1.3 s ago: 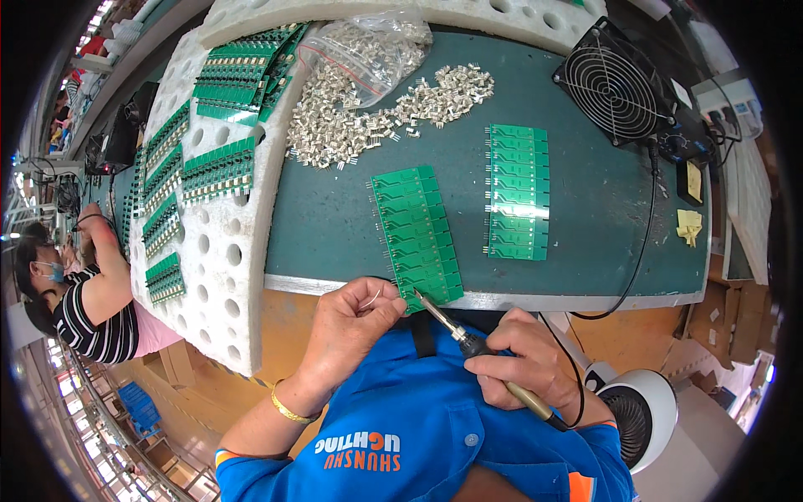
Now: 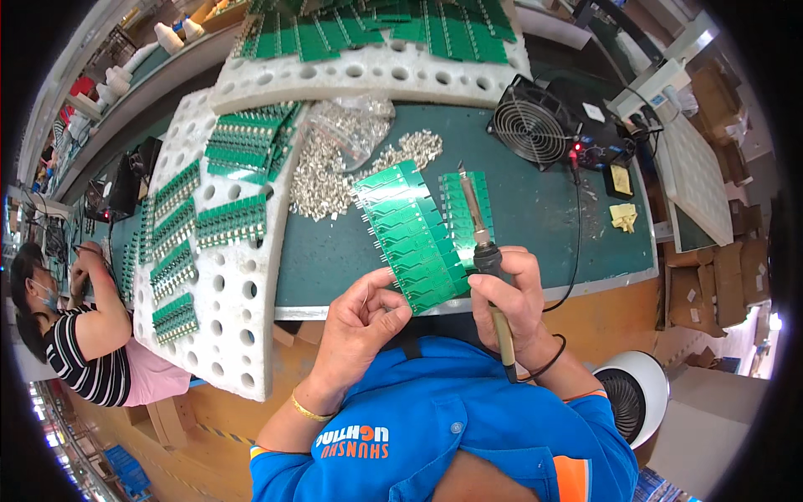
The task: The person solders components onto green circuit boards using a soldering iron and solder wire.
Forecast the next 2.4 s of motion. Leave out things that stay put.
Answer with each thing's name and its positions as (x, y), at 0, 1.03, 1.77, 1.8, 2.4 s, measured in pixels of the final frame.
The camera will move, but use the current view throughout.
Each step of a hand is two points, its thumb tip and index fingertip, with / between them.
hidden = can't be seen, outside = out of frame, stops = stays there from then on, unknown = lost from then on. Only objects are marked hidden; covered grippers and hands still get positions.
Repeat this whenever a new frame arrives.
green circuit board panel: (409, 237) (449, 131) (437, 123) stops
soldering iron: (489, 266) (530, 150) (512, 141) stops
solder wire: (380, 310) (403, 200) (394, 177) (394, 176) (390, 183)
left hand: (407, 308)/(400, 269) (428, 199)/(419, 155) (418, 183)/(412, 141) stops
right hand: (469, 285)/(468, 276) (492, 165)/(517, 141) (479, 151)/(496, 123) stops

